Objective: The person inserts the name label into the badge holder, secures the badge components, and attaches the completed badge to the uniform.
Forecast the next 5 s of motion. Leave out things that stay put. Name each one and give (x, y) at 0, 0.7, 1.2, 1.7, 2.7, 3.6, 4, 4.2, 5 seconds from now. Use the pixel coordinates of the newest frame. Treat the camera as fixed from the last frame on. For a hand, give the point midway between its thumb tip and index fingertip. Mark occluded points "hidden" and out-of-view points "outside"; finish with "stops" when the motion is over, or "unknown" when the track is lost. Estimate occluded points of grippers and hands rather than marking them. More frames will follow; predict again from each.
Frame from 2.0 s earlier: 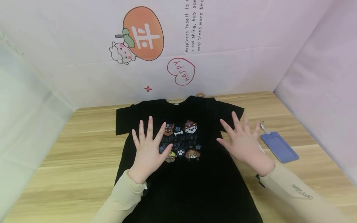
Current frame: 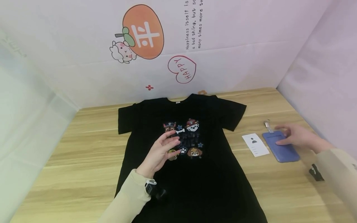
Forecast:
blue badge holder: (281, 147) (279, 146) (267, 140) (254, 133) (224, 132) (203, 144) (200, 141) (199, 141) (199, 150)
metal badge clip with clear strap: (268, 126) (267, 126) (261, 120) (253, 113) (222, 110) (200, 120) (201, 118) (201, 118) (209, 125)
left hand: (179, 136) (184, 136) (184, 135) (186, 134) (192, 133) (196, 131) (198, 133) (197, 134) (198, 141)

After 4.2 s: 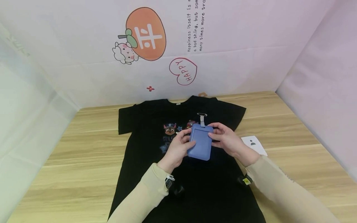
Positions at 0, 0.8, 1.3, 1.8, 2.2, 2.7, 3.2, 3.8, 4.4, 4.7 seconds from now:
blue badge holder: (200, 142) (200, 150) (203, 157) (203, 158) (201, 153) (201, 143) (203, 147) (201, 154) (201, 156) (199, 158)
metal badge clip with clear strap: (202, 120) (210, 126) (215, 134) (215, 137) (215, 135) (219, 131) (214, 132) (210, 133) (209, 136) (207, 137)
left hand: (198, 135) (198, 142) (201, 146) (202, 149) (200, 145) (196, 140) (203, 136) (206, 138) (206, 139) (209, 140)
right hand: (212, 129) (223, 124) (220, 134) (219, 136) (220, 135) (220, 133) (217, 130) (213, 128) (210, 128) (209, 128)

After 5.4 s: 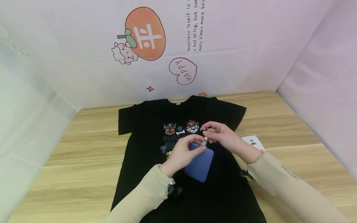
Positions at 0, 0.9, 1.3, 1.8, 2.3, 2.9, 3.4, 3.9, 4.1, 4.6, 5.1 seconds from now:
blue badge holder: (199, 162) (196, 171) (195, 171) (196, 173) (195, 174) (195, 172) (194, 176) (204, 169) (204, 170) (203, 169) (200, 170)
left hand: (209, 144) (206, 149) (206, 149) (206, 150) (205, 151) (205, 149) (205, 152) (204, 155) (204, 155) (205, 148) (204, 147)
right hand: (206, 132) (205, 139) (206, 139) (206, 141) (205, 141) (206, 140) (204, 142) (209, 138) (210, 138) stops

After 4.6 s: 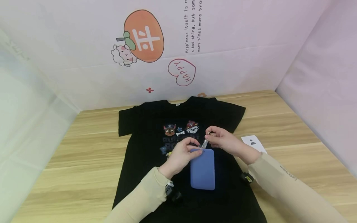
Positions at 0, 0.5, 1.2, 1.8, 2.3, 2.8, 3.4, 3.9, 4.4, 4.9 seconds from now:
blue badge holder: (202, 169) (200, 170) (198, 170) (196, 170) (195, 171) (193, 173) (193, 169) (192, 168) (181, 161) (175, 161)
metal badge clip with clear strap: (206, 142) (206, 143) (206, 144) (206, 143) (205, 145) (200, 147) (200, 144) (200, 143) (208, 142) (205, 155)
left hand: (204, 148) (204, 148) (203, 149) (201, 148) (201, 150) (200, 151) (200, 150) (198, 150) (184, 143) (178, 143)
right hand: (209, 137) (210, 136) (210, 136) (210, 135) (209, 137) (203, 142) (203, 139) (205, 135) (212, 133) (207, 145)

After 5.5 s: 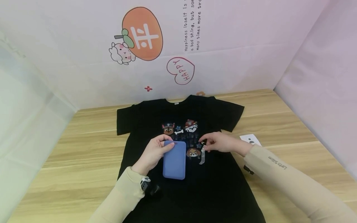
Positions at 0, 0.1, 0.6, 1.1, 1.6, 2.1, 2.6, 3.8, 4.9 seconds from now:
blue badge holder: (175, 160) (175, 160) (176, 160) (178, 161) (181, 161) (183, 162) (186, 163) (188, 160) (190, 144)
left hand: (177, 142) (177, 142) (179, 143) (180, 143) (184, 143) (187, 144) (190, 145) (190, 145) (183, 144)
right hand: (206, 145) (207, 146) (208, 145) (207, 139) (205, 138) (201, 141) (198, 142) (202, 141) (209, 132)

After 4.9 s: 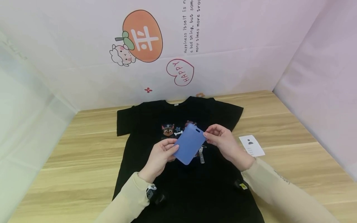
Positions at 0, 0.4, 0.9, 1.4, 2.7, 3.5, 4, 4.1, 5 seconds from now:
blue badge holder: (189, 144) (190, 152) (190, 156) stops
right hand: (208, 133) (207, 137) (206, 142) (207, 143) stops

